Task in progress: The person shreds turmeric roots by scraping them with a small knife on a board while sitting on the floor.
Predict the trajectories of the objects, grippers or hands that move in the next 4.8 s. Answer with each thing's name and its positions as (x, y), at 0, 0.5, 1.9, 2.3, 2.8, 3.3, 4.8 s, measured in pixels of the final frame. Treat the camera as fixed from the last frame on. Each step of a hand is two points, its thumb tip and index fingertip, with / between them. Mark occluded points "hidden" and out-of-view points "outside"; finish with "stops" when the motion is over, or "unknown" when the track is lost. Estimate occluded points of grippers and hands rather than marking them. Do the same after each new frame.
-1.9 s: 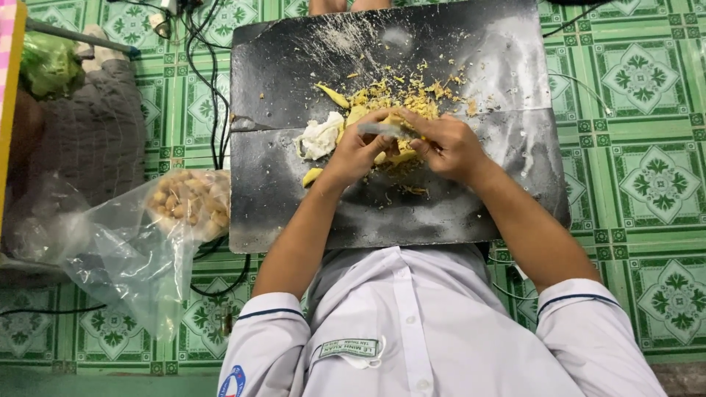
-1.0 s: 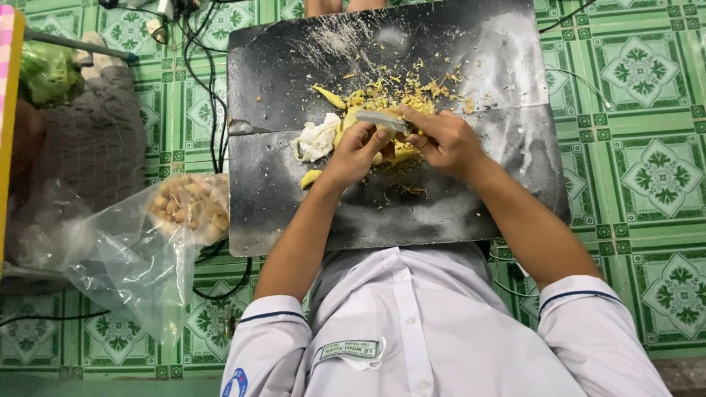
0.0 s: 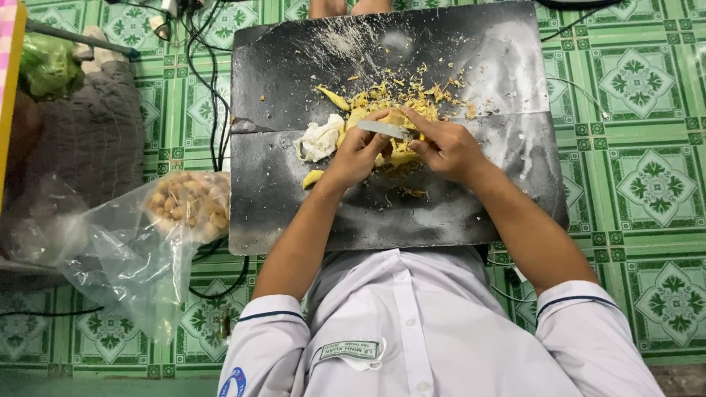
knobby turmeric root: (390, 135) (391, 131) (385, 138) (387, 134) (382, 124) stops
left hand: (388, 130)/(392, 109) (389, 130)/(396, 103) (388, 129)/(389, 106) (384, 122)/(389, 104) (375, 109)/(390, 100) stops
right hand: (410, 143)/(404, 105) (409, 143)/(405, 105) (418, 135)/(410, 112) (421, 130)/(412, 107) (419, 131)/(410, 98) (416, 135)/(410, 98) (404, 135)/(402, 98)

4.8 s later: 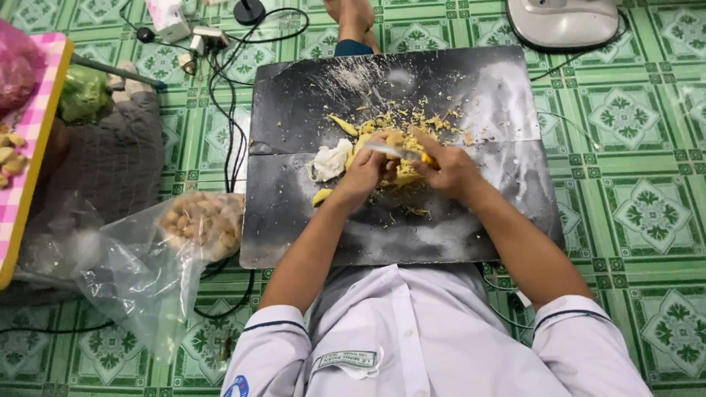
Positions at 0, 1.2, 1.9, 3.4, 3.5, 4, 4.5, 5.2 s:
left hand: (383, 140)/(398, 139) (380, 141)/(400, 136) (384, 132)/(398, 138) (391, 140)/(406, 126) (385, 139)/(405, 127) (386, 140)/(403, 130) stops
right hand: (412, 161)/(411, 128) (412, 162)/(413, 125) (413, 167)/(409, 135) (419, 170)/(413, 134) (417, 172)/(411, 136) (418, 174)/(407, 145) (420, 172)/(409, 141) (415, 173)/(403, 147)

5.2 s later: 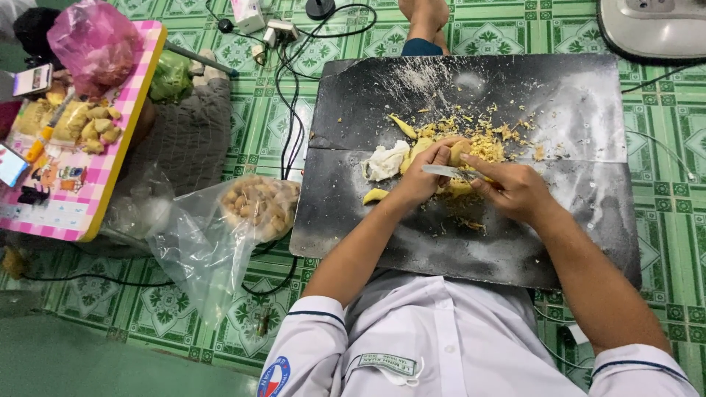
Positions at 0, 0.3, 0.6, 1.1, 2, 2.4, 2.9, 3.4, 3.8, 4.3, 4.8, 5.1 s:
small knife with yellow handle: (472, 174) (474, 172) (469, 177) (473, 172) (471, 172) (474, 169) (474, 170) (473, 169) (473, 168) (473, 169) (475, 166) (477, 161)
right hand: (474, 181)/(463, 153) (473, 182)/(465, 152) (472, 183)/(461, 156) (474, 178)/(466, 147) (474, 179)/(467, 149) (475, 178)/(471, 142) (475, 178)/(469, 143) (475, 177)/(469, 141) (476, 176)/(470, 141) (476, 176)/(470, 141) (477, 173)/(470, 139) (479, 175)/(477, 136)

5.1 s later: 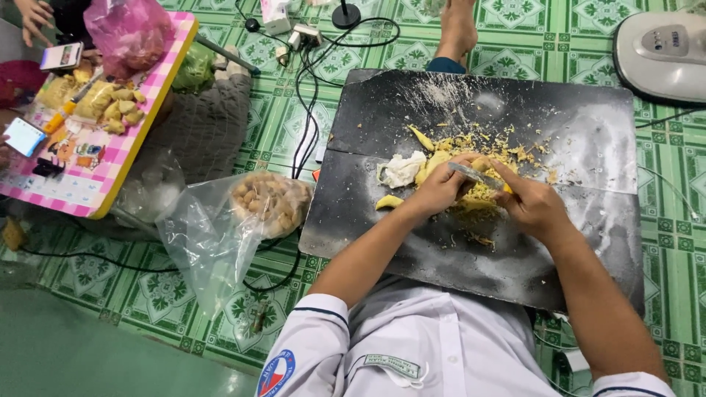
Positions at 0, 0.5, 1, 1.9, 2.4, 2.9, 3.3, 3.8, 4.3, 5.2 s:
left hand: (469, 161)/(490, 160) (471, 166)/(489, 163) (466, 164)/(485, 160) (468, 167)/(485, 161) (467, 169)/(483, 162) (468, 170)/(482, 161) (470, 169)/(487, 164) (468, 172)/(486, 165) (470, 167)/(487, 164) (469, 172)/(482, 182)

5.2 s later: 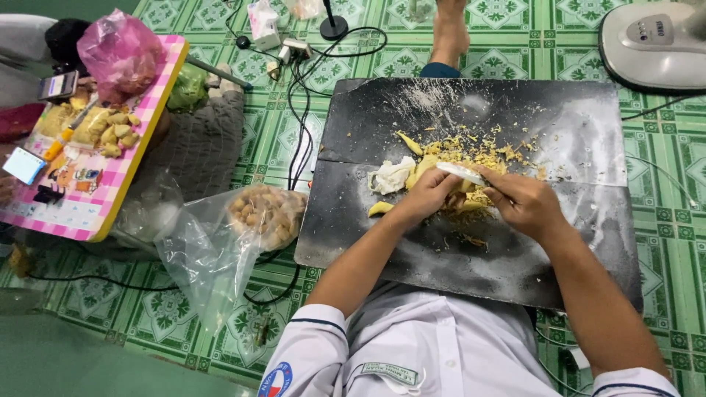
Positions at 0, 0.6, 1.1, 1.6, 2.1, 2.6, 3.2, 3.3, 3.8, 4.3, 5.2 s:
small knife with yellow handle: (487, 182) (481, 189) (491, 180) (480, 186) (504, 166) (497, 171) (500, 180) stops
knobby turmeric root: (464, 183) (466, 181) (466, 183) (465, 177) (461, 179) (472, 200) (467, 196) (466, 196) stops
left hand: (459, 173)/(472, 183) (462, 170)/(477, 169) (460, 171)/(470, 187) (460, 165)/(465, 187) (457, 168)/(473, 170) (482, 208)/(483, 193) (464, 191)/(460, 176) (468, 190)/(460, 174) (387, 197)/(382, 176) (315, 219)/(305, 205) (309, 224)/(304, 220)
right hand: (486, 189)/(478, 167) (480, 195)/(478, 162) (489, 185)/(484, 162) (480, 193)/(478, 163) (500, 174)/(502, 143) (497, 187)/(500, 150) (514, 176)/(519, 144) (528, 179)/(536, 151) (605, 215)/(616, 181) (624, 243)/(662, 217) (639, 239)/(657, 221)

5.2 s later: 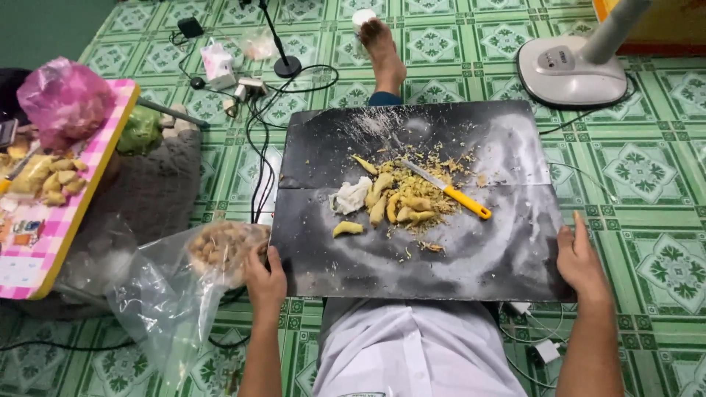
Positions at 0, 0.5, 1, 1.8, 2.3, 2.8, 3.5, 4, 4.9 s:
small knife with yellow handle: (447, 189) (447, 189) (447, 189) (444, 189) (442, 189) (449, 174) (450, 176) (443, 179) (451, 178)
knobby turmeric root: (416, 203) (416, 203) (416, 203) (415, 204) (414, 205) (415, 208) (411, 213) (414, 210) (405, 189)
left hand: (272, 250)/(267, 247) (273, 250)/(260, 247) (336, 210)/(335, 192) (417, 210)/(406, 193) (413, 209)/(405, 199) (412, 208)/(405, 199) (418, 218)/(412, 204) (417, 217)/(415, 204) (404, 195)/(409, 181)
right hand: (565, 232)/(576, 215) (565, 233)/(576, 215) (497, 208)/(507, 168) (448, 206)/(445, 175) (452, 204)/(443, 175) (455, 187)/(452, 154) (449, 186)/(451, 154) (442, 190)/(446, 162) (446, 184)/(452, 156)

